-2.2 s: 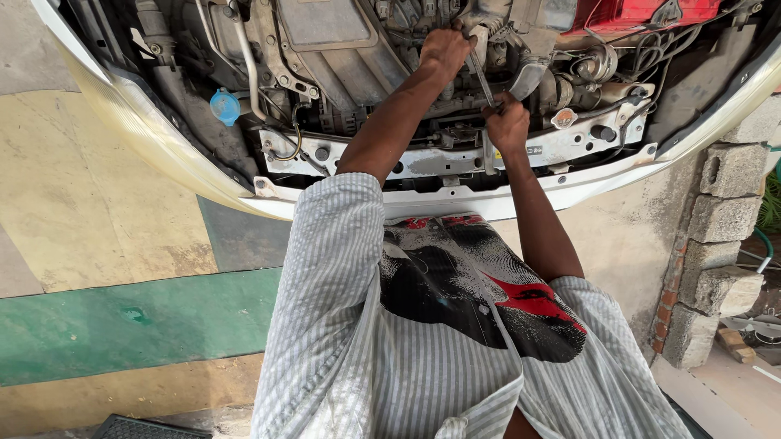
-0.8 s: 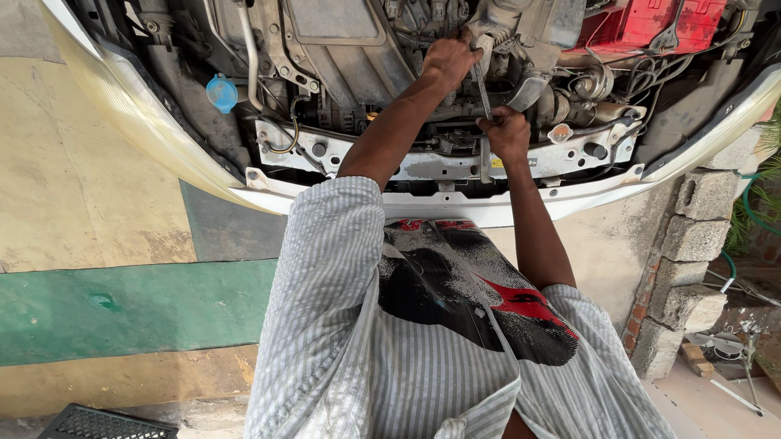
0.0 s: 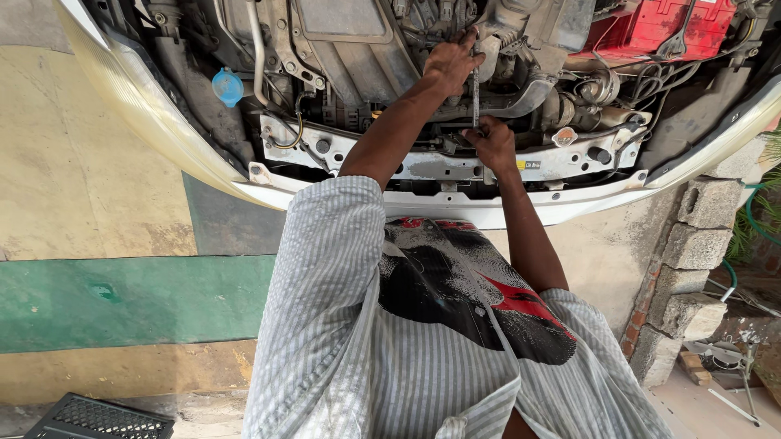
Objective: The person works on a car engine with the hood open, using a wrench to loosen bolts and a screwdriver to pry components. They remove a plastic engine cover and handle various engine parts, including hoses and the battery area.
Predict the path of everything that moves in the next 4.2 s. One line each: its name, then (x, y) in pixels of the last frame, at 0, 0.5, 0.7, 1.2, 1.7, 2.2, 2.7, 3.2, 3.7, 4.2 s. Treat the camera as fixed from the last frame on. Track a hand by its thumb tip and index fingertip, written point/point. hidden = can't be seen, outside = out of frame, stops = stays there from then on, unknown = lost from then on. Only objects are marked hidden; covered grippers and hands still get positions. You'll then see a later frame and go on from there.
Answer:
double-ended ring wrench: (476, 90) (505, 82) (468, 95) (498, 89) (480, 85) (499, 192) (489, 224) (458, 197) (439, 188) (438, 190)
left hand: (447, 80)/(484, 48) (450, 86)/(488, 49) (441, 77)/(475, 53) (447, 77)/(489, 52) (449, 75)/(474, 65) (468, 181)/(490, 171) (441, 209)/(446, 190) (411, 177)/(398, 168) (395, 175)/(389, 165) (399, 175)/(391, 161)
right hand: (467, 134)/(475, 129) (516, 114)/(524, 106) (450, 138)/(462, 129) (512, 130)/(509, 116) (456, 148)/(453, 140) (505, 175)/(480, 174) (506, 198)/(506, 194) (471, 180)/(475, 174) (468, 174)/(468, 164) (472, 176)/(473, 169)

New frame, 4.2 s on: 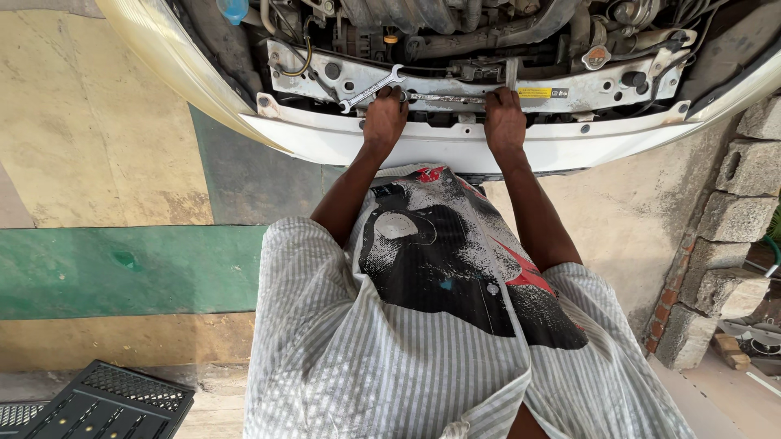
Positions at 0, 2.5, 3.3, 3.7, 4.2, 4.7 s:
double-ended ring wrench: (444, 98) (340, 102) stops
green-handled yellow screwdriver: hidden outside (545, 110) (524, 98) (547, 85) (581, 49)
left hand: (407, 104)/(398, 89) (441, 110)/(445, 95) (553, 123)/(556, 119) (520, 86)/(521, 78) (515, 40)/(484, 15) (436, 8)/outside
right hand: (487, 107)/(489, 98) outside (562, 149)/(568, 130) (569, 153)/(575, 126) (584, 145)/(595, 120) (613, 121)/(624, 97)

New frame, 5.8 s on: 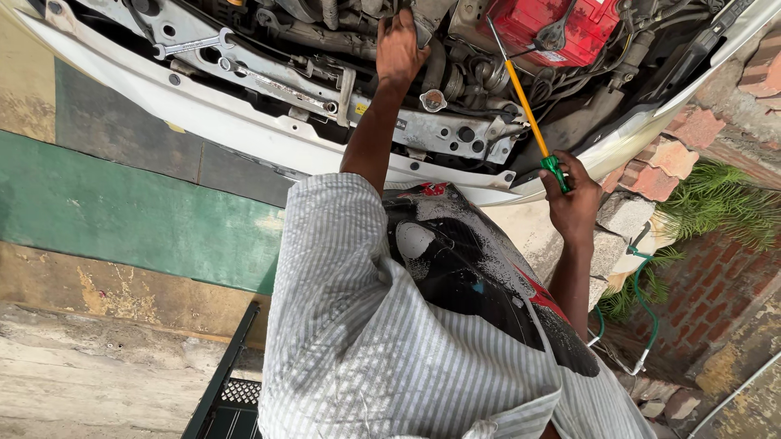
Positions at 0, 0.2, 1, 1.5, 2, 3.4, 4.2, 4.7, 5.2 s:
green-handled yellow screwdriver: (527, 107) (524, 109) (506, 95) (508, 91) (511, 90) (524, 81) stops
left hand: (428, 46)/(404, 16) (431, 44)/(407, 10) (449, 42)/(443, 31) (475, 49)/(482, 47) (473, 52)/(482, 47) (489, 49)/(490, 51) (477, 43)/(478, 53) (483, 46)/(483, 49) (484, 50)/(485, 47)
right hand: (541, 172)/(556, 152) (539, 172)/(553, 151) (533, 150)/(547, 127) (538, 143)/(548, 119) (543, 142)/(552, 118) (572, 115)/(591, 100) (561, 109)/(559, 102) (556, 115)/(567, 92) (562, 121)/(567, 99)

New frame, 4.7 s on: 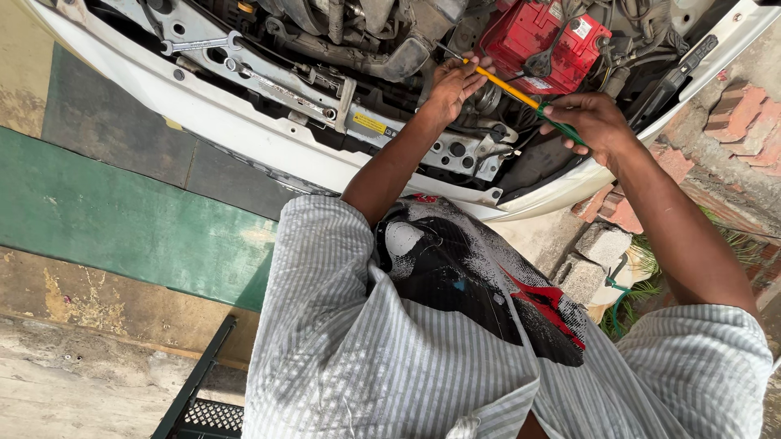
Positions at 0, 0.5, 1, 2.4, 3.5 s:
green-handled yellow screwdriver: (511, 91) (510, 93) (510, 96) (513, 98) (508, 124)
left hand: (475, 59)/(475, 62) (476, 63)/(477, 60) (480, 66)/(477, 66) (475, 65)/(473, 70) (401, 1)/outside
right hand: (543, 123)/(553, 102) (548, 127)/(554, 108) (545, 128)/(551, 116) (542, 132)/(559, 124) (535, 162)/(546, 157)

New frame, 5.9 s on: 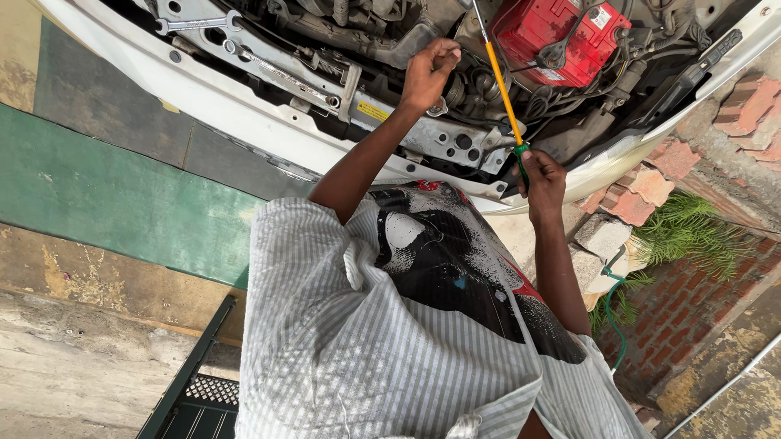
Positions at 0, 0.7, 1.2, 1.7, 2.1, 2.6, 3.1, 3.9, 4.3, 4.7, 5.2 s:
green-handled yellow screwdriver: (503, 94) (513, 105) (509, 107) (501, 105) (487, 116) (487, 162) (420, 92) outside (439, 3) outside outside
right hand: (527, 153)/(517, 158) (527, 165)/(518, 169) (525, 168)/(518, 169) (516, 164)/(512, 164) (485, 180)/(480, 179) (450, 217)/(448, 206) (424, 206)/(424, 196) (409, 185)/(414, 178) (405, 181)/(410, 176) (414, 170)/(420, 163) (412, 168)/(416, 161)

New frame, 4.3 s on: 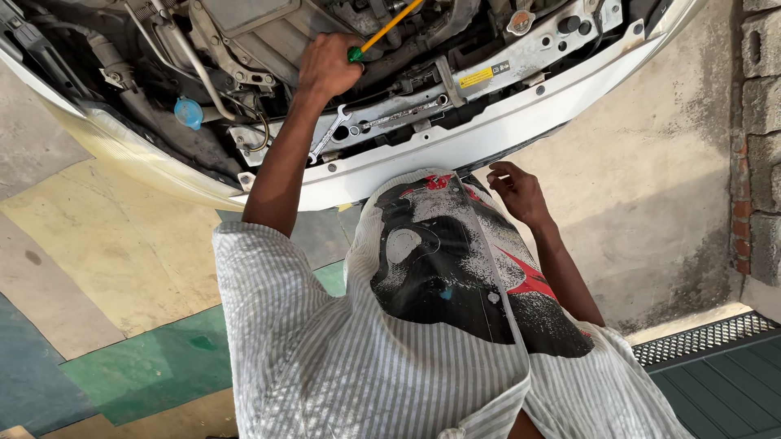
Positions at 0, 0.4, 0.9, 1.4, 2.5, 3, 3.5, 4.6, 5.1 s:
green-handled yellow screwdriver: (386, 29) (385, 18) (384, 20) (384, 23) (380, 2) outside outside outside outside
left hand: (351, 63)/(359, 39) (342, 60)/(354, 37) (345, 63)/(353, 38) (349, 67)/(354, 42) (329, 28)/(341, 5) (338, 26)/(341, 3) (351, 8)/outside outside outside
right hand: (489, 176)/(492, 165) (488, 162)/(489, 149) (485, 162)/(486, 150) (482, 160)/(483, 147) (477, 158)/(478, 147) (466, 151)/(466, 139) (392, 18)/outside outside outside

